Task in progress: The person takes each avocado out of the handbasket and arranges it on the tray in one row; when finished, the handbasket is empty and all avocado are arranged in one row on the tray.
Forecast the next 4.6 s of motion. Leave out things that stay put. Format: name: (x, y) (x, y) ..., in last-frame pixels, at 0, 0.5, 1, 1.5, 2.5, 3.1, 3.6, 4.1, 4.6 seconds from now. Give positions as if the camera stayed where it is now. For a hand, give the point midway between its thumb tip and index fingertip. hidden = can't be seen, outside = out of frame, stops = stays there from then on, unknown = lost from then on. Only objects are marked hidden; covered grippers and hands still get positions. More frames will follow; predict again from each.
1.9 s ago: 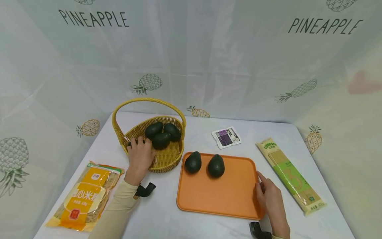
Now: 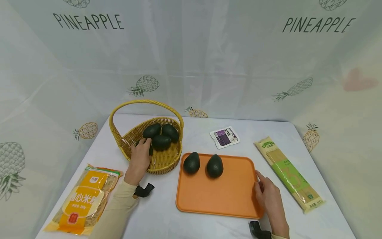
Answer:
dark green avocado: (145, 148) (148, 147) (157, 146) (162, 147) (171, 150) (175, 151) (179, 152) (183, 151) (187, 150)
left hand: (149, 149) (153, 148) (162, 149) (166, 150) (176, 155) (181, 156) (185, 158) (189, 160) (195, 161)

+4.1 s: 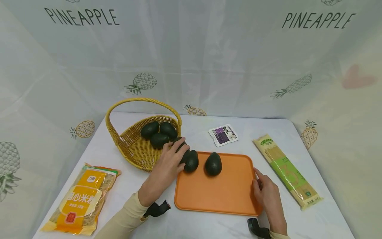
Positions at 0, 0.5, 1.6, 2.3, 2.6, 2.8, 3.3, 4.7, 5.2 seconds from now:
dark green avocado: (181, 150) (186, 149) (197, 151) (206, 153) (211, 154) (213, 154) (215, 154) (227, 156) (233, 157)
left hand: (188, 159) (193, 160) (205, 161) (214, 165) (218, 165) (221, 166) (224, 165) (236, 165) (241, 166)

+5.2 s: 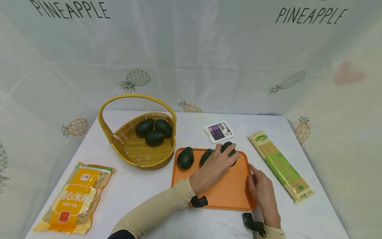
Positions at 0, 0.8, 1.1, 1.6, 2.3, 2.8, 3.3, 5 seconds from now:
left hand: (236, 162) (238, 165) (237, 165) (236, 166) (235, 166) (232, 162) (218, 158) (184, 144)

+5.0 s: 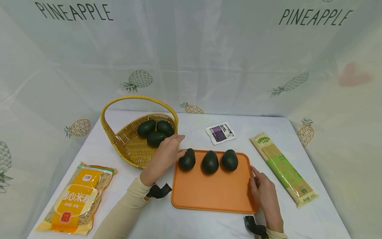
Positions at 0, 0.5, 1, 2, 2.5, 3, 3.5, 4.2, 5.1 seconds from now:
dark green avocado: (156, 139) (156, 139) (156, 139) (158, 141) (159, 141) (158, 141) (159, 142) (160, 142) (166, 145)
left hand: (186, 145) (176, 142) (165, 139) (159, 142) (159, 144) (159, 143) (159, 142) (160, 143) (167, 146)

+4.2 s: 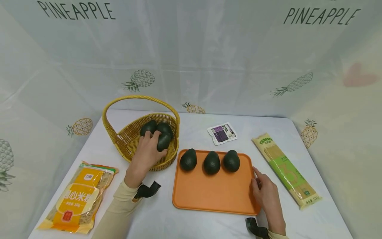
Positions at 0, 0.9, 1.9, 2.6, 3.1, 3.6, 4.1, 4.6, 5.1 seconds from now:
dark green avocado: (162, 142) (168, 145) (174, 153) (178, 158) (180, 163) (185, 170) (186, 173) (185, 175) (183, 177)
left hand: (162, 143) (169, 146) (181, 152) (184, 157) (186, 161) (192, 169) (192, 172) (191, 174) (190, 178)

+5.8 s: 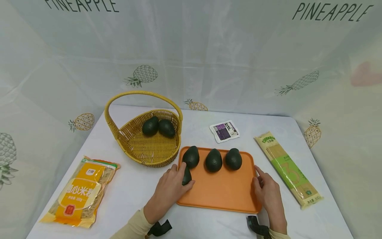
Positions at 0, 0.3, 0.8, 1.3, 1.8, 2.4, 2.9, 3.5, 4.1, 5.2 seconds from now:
left hand: (190, 177) (190, 175) (189, 175) (182, 159) (174, 151) (169, 149) (163, 146) (158, 140) (157, 138) (163, 132)

